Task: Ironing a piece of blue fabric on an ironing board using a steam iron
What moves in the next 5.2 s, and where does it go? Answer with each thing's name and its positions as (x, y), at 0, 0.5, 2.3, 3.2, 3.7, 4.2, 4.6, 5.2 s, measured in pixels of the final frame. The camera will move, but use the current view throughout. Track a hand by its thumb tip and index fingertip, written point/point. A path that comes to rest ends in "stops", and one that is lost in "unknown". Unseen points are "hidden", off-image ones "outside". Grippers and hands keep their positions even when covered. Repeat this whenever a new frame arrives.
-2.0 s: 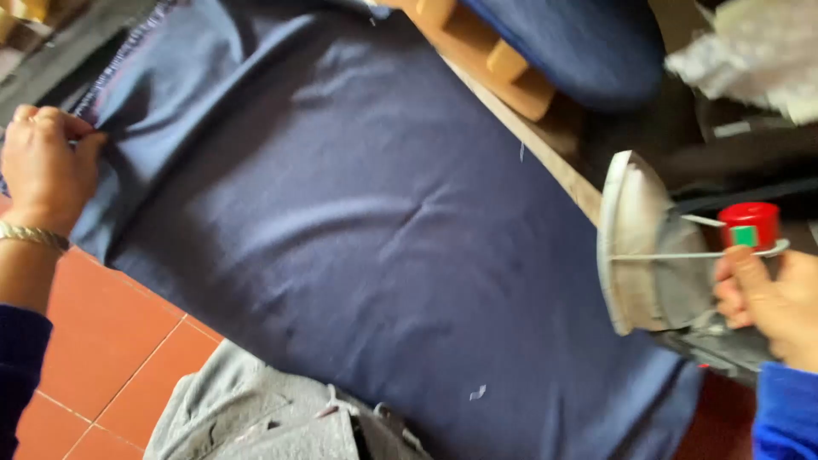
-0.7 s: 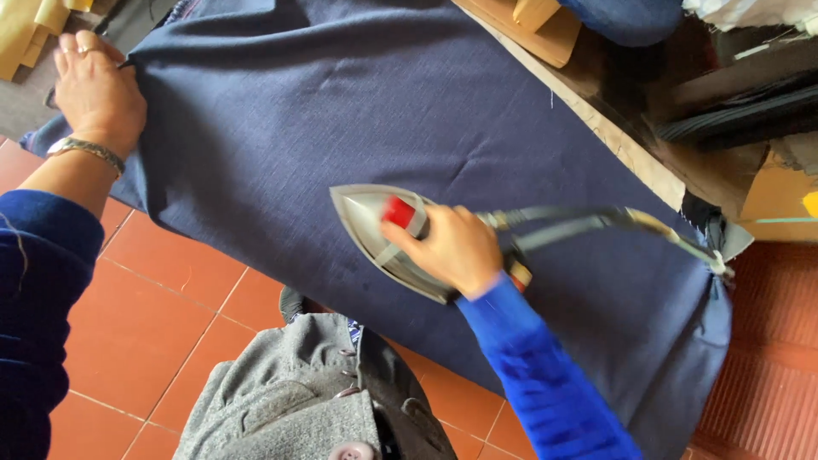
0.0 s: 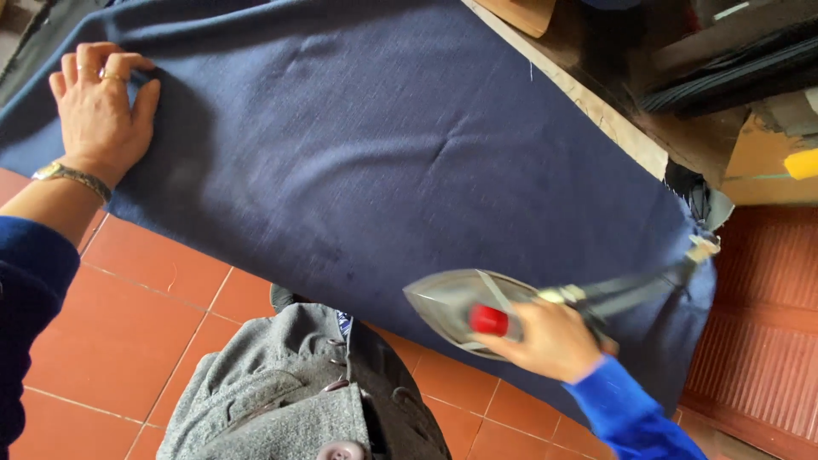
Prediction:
steam iron with red knob: (483, 316) (536, 329) (547, 319) (321, 142) (462, 228) (585, 294) (511, 235) (357, 93)
right hand: (477, 338)/(508, 332) (539, 337)/(566, 348) (552, 321)/(570, 332) (283, 113)/(347, 130) (458, 219)/(499, 234) (589, 281)/(615, 308) (514, 224)/(543, 244) (331, 51)/(383, 77)

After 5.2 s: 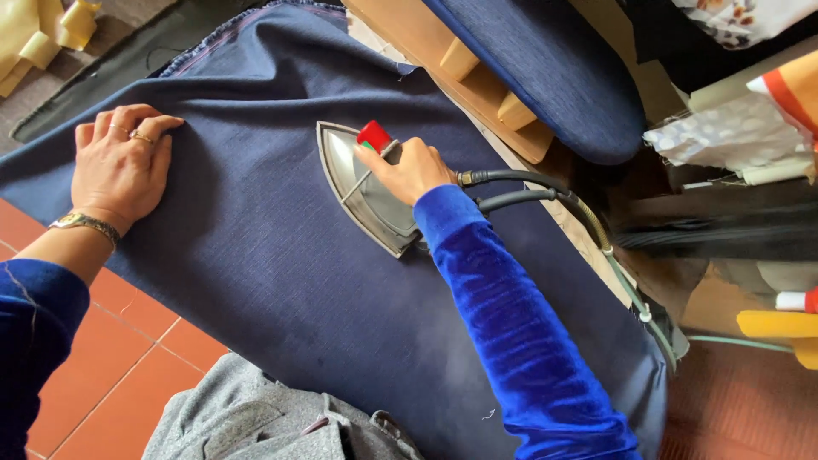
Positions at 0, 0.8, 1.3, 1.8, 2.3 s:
steam iron with red knob: (373, 187) (566, 360) (515, 302) (442, 164) (425, 209)
right hand: (359, 152)/(398, 175) (575, 347)/(596, 377) (515, 300)/(530, 304) (441, 145)/(461, 156) (431, 196)/(448, 196)

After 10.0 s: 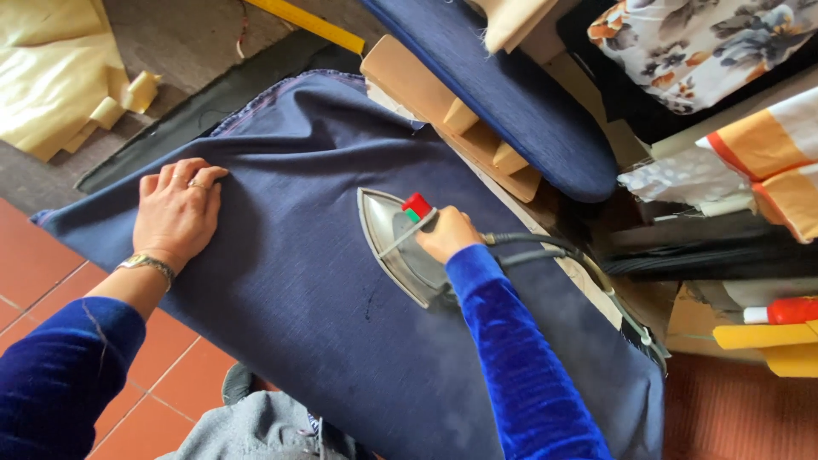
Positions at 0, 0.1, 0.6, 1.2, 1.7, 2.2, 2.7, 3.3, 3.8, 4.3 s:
steam iron with red knob: (405, 247) (391, 242) (438, 303) (559, 424) (532, 447) (469, 375) (372, 318) (353, 355) (487, 451) outside
right hand: (417, 234)/(426, 242) (406, 230)/(414, 238) (461, 299)/(470, 300) (577, 424)/(595, 423) (552, 455)/outside (484, 379)/(495, 388) (384, 315)/(398, 318) (384, 366)/(389, 361) outside outside

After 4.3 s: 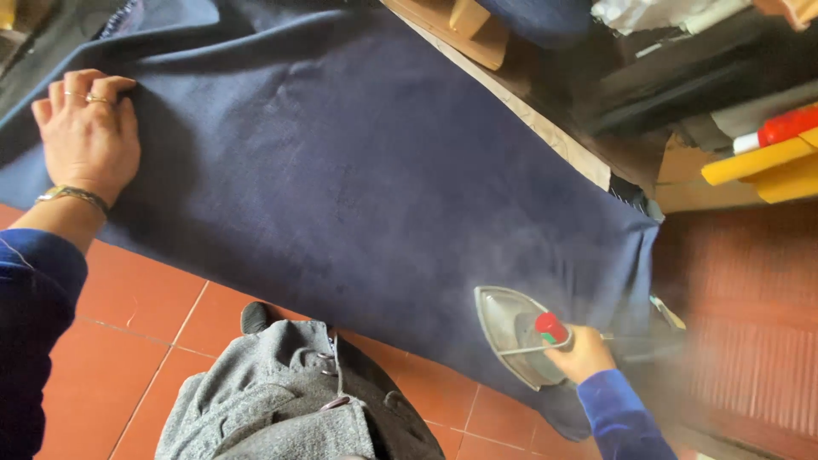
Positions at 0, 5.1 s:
steam iron with red knob: (527, 336) (535, 227)
right hand: (546, 346)/(551, 346) (549, 221)/(554, 224)

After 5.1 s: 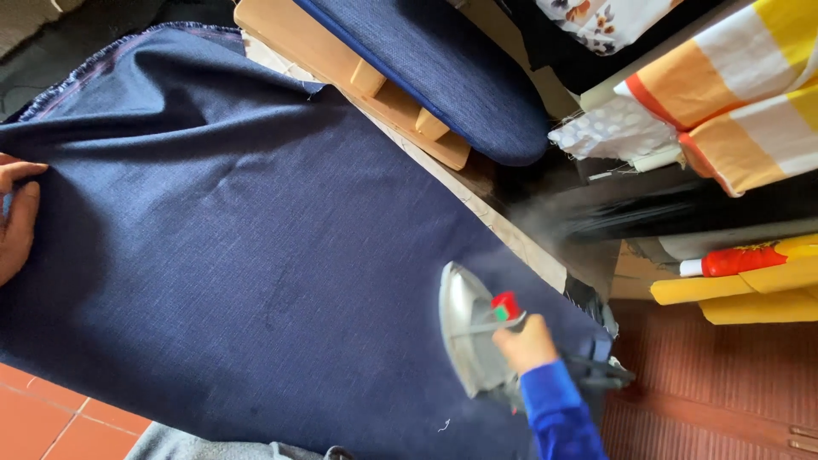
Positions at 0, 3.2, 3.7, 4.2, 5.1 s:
steam iron with red knob: (486, 335) (555, 232) (555, 232) (555, 232) (550, 240)
navy blue fabric: (300, 275) (300, 275) (320, 295) (397, 336) (371, 345)
left hand: (34, 185)/(41, 167) (48, 201)/(60, 164) (154, 264)/(167, 229) (266, 343)/(282, 317) (138, 336)/(95, 341)

